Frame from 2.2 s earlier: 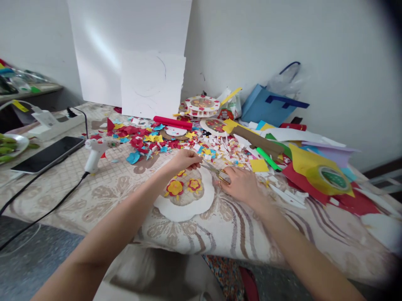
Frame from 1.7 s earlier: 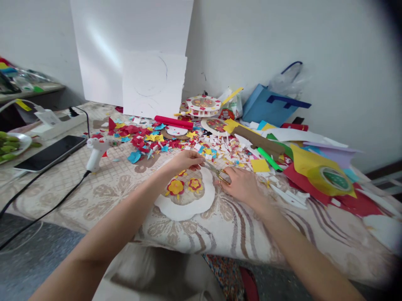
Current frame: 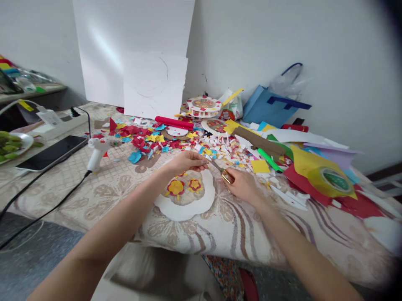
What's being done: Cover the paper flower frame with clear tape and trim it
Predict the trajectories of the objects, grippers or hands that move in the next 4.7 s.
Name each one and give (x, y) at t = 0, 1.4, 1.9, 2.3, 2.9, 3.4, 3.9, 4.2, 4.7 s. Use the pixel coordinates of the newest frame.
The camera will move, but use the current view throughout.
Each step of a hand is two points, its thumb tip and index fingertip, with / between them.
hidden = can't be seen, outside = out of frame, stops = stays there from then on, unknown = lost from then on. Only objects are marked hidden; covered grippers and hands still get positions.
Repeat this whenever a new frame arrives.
gold-handled scissors: (222, 171) (220, 173) (221, 172) (222, 172) (219, 174) (225, 169) (240, 162) (255, 160) (257, 162)
left hand: (207, 163)/(208, 164) (203, 169)/(202, 173) (205, 171)/(204, 174) (205, 169)/(204, 174) (202, 176)/(202, 178) (205, 171)/(205, 174) (209, 161)/(208, 164) (212, 151)/(212, 153) (211, 159)/(211, 163)
right hand: (221, 178)/(229, 181) (221, 181)/(226, 174) (222, 178)/(226, 167) (221, 178)/(226, 167) (218, 182)/(223, 169) (222, 177)/(224, 172) (233, 167)/(235, 167) (248, 160)/(245, 160) (251, 158)/(247, 159)

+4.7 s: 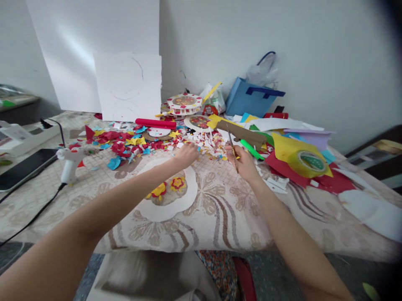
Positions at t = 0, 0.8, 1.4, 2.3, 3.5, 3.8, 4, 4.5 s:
gold-handled scissors: (234, 153) (232, 152) (228, 153) (210, 160) (221, 153) stops
left hand: (193, 155)/(194, 160) (189, 153)/(192, 157) (194, 152)/(191, 156) (204, 161)/(208, 162) (209, 158)/(209, 164) stops
right hand: (226, 150)/(225, 152) (224, 151)/(225, 155) (220, 155)/(222, 157) (215, 162)/(213, 163) (209, 159)/(210, 162) stops

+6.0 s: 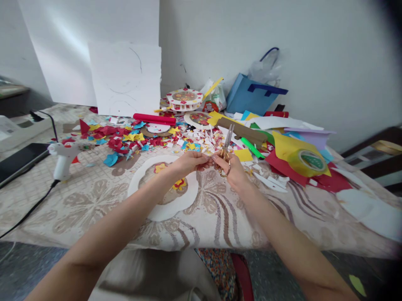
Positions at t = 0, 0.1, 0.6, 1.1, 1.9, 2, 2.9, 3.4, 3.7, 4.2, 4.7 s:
gold-handled scissors: (225, 150) (225, 150) (221, 154) (224, 153) (228, 151) (232, 150) (246, 146) (246, 148) (225, 154) (207, 162) (213, 158)
left hand: (212, 159)/(212, 163) (213, 158)/(212, 162) (211, 158)/(212, 163) (212, 161)/(209, 162) (208, 159)/(211, 161) (206, 158)/(209, 161) (202, 151)/(203, 156) (147, 147)/(146, 150) (133, 164)/(132, 160) (133, 177)/(135, 166) (148, 175)/(148, 167)
right hand: (212, 156)/(214, 159) (212, 156)/(213, 159) (212, 159)/(213, 160) (212, 158)/(212, 159) (220, 154)/(220, 155) (224, 153)/(224, 154) (237, 151)/(237, 150) (235, 149)/(240, 154) (214, 160)/(217, 165) (200, 174)/(205, 173) (205, 168)/(206, 168)

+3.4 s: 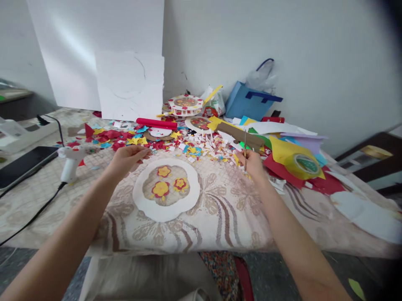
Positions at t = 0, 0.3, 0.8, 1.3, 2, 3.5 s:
gold-handled scissors: (245, 151) (225, 157) (208, 166) (214, 162) (219, 162) (215, 169)
left hand: (151, 151)/(150, 154) (138, 167)/(137, 163) (139, 179)/(139, 169) (153, 177)/(152, 170) (146, 177)/(147, 173) (136, 192)/(139, 185)
right hand: (234, 153)/(239, 157) (215, 163)/(218, 168) (202, 177)/(206, 176) (206, 171)/(208, 170) (219, 169)/(225, 171) (216, 175)/(219, 173)

